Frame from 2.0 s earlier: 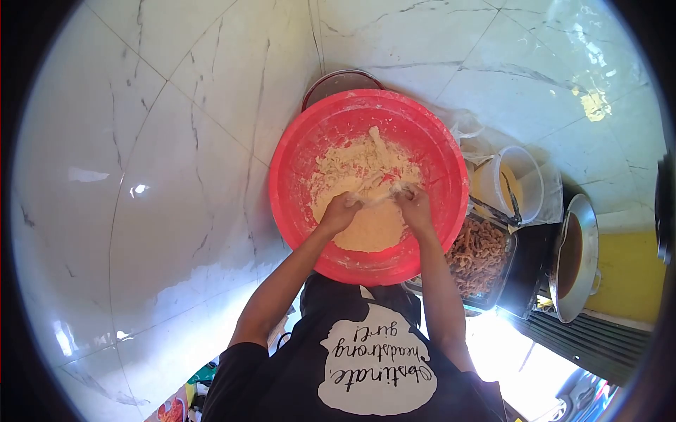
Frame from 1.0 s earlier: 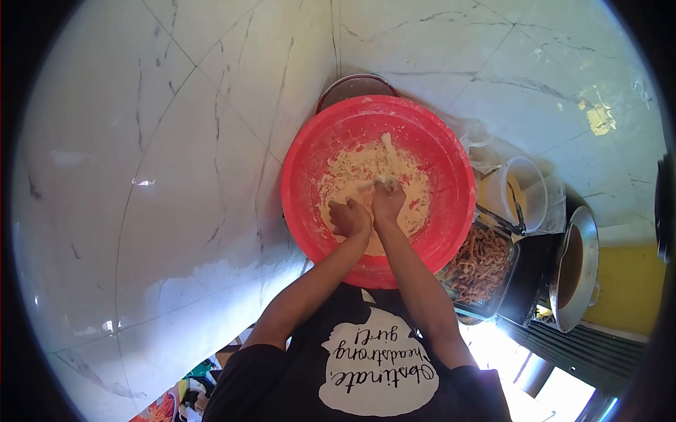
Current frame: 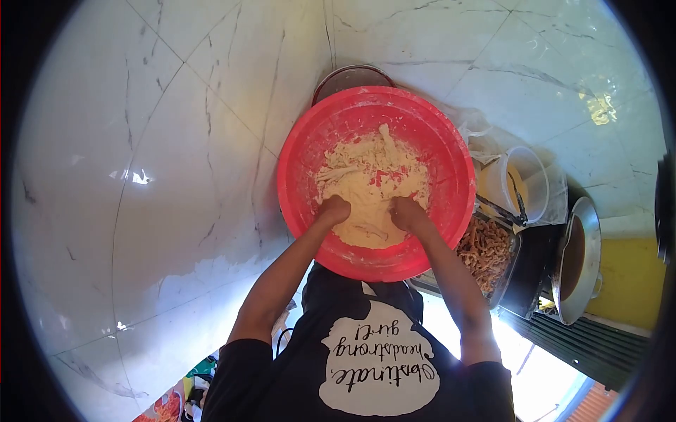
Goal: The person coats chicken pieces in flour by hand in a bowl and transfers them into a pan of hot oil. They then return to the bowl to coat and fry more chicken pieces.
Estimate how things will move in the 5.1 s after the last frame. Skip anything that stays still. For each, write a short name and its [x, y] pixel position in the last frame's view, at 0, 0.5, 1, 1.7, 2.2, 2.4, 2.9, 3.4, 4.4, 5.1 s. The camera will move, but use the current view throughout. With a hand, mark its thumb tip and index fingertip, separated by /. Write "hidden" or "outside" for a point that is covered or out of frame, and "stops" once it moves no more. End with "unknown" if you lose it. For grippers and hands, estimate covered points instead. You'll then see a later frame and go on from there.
flour-coated chicken strips: [372, 226] [370, 230] [371, 222] [374, 241] stops
left hand: [344, 204]/[339, 204] [355, 219]/[350, 224] [350, 211]/[348, 200] [366, 252]/[367, 239] [367, 250]/[367, 239] [368, 242]/[366, 232] [367, 246]/[366, 235] [369, 251]/[371, 239] [366, 249]/[368, 234] [365, 248]/[367, 236]
right hand: [390, 214]/[391, 210] [384, 235]/[387, 228] [380, 231]/[383, 216] [383, 248]/[382, 237] [384, 249]/[383, 236] [385, 245]/[385, 231] [384, 247]/[384, 233] [386, 246]/[383, 233] stops

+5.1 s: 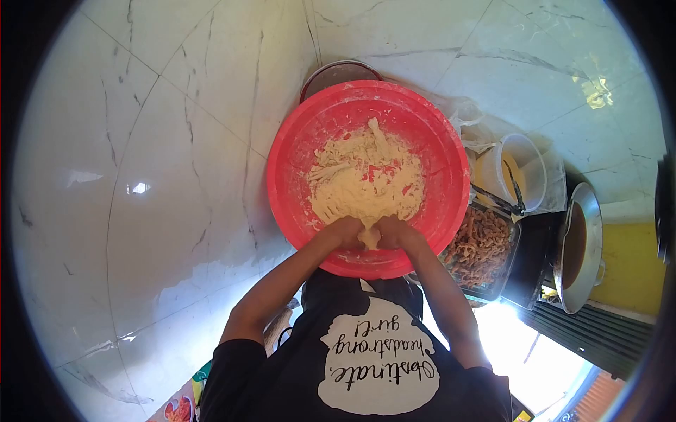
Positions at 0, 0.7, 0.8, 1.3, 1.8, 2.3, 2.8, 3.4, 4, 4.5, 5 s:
left hand: [361, 245]/[361, 233] [361, 242]/[364, 230] [362, 242]/[364, 231] [352, 229]/[345, 222] [360, 246]/[359, 238] [360, 247]/[359, 236] [359, 236]/[359, 225] [360, 237]/[361, 227] [358, 247]/[362, 234] stops

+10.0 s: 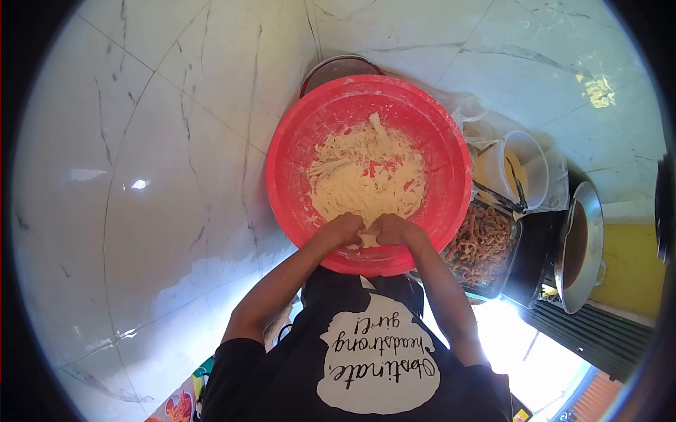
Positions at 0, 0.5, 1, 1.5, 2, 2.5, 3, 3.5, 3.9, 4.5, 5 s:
flour-coated chicken strips: [369, 232] [366, 228] [369, 201] [363, 190] [369, 183] [369, 184] [369, 184] [374, 199] [374, 195] [377, 179] [387, 176]
left hand: [358, 242]/[358, 231] [358, 238]/[359, 223] [365, 198]/[362, 196] [355, 182]/[355, 183] [348, 172]/[356, 179] [356, 181]/[356, 185] [349, 176]/[349, 178] [367, 197]/[366, 190] [366, 199]/[365, 192] [348, 185]/[330, 197] [338, 194]/[333, 189]
right hand: [381, 239]/[373, 228] [378, 237]/[380, 228] [375, 215]/[379, 208] [377, 199]/[376, 198] [388, 185]/[384, 181] [384, 188]/[383, 179] [387, 184]/[387, 175] [393, 184]/[387, 182] [388, 186]/[387, 180] [380, 174]/[383, 175] [380, 188]/[382, 171]

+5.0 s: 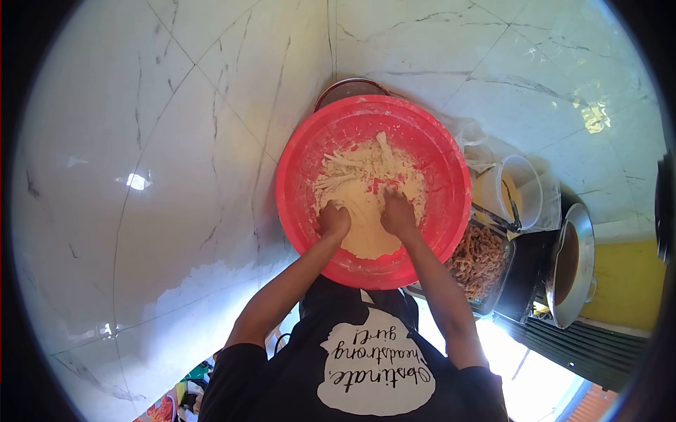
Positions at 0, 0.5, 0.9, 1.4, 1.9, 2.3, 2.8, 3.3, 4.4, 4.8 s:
flour-coated chicken strips: [391, 193] [370, 222] [369, 219] [366, 218] [362, 239] [364, 235] [363, 243] [362, 239] [370, 219] [368, 212]
left hand: [343, 208]/[337, 203] [357, 220]/[352, 212] [360, 219]/[361, 221] [360, 218]/[362, 223] [349, 235]/[348, 232] [353, 228]/[355, 222] [354, 234]/[357, 229] [353, 232]/[356, 228] [364, 222]/[362, 219] [361, 211]/[359, 209]
right hand: [384, 205]/[386, 189] [391, 227]/[391, 223] [377, 225]/[373, 223] [371, 225]/[371, 219] [373, 249]/[373, 239] [375, 243]/[375, 235] [369, 255]/[368, 248] [367, 253]/[366, 243] [376, 228]/[372, 223] [381, 219]/[377, 216]

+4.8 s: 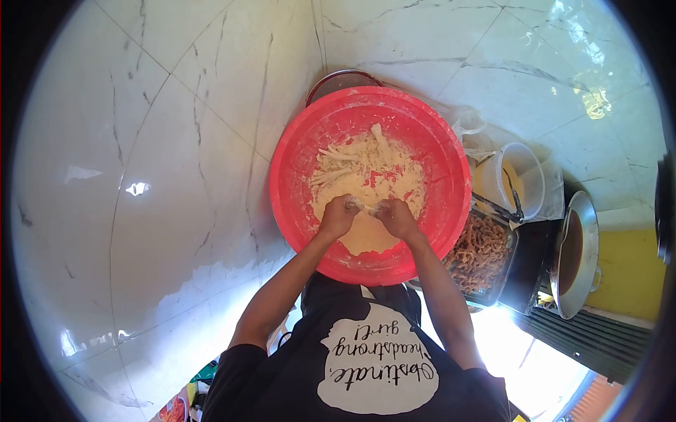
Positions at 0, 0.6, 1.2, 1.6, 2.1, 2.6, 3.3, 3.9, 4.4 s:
flour-coated chicken strips: [365, 207] [355, 184] [353, 176] [360, 183] [381, 192] [384, 196] [362, 228] [359, 238] [356, 237]
left hand: [358, 206]/[356, 204] [330, 173]/[326, 167] [334, 180]/[314, 183] [347, 191]/[346, 186] [371, 196]/[375, 192] [362, 198]/[365, 193] [351, 224]/[352, 212] [347, 224]/[347, 218] [346, 224]/[345, 218]
right hand: [380, 213]/[375, 211] [385, 199]/[380, 198] [375, 166]/[382, 157] [383, 182]/[376, 170] [389, 193]/[384, 182] [401, 195]/[397, 188] [379, 244]/[374, 235] [373, 253]/[370, 246] [366, 252]/[366, 244]

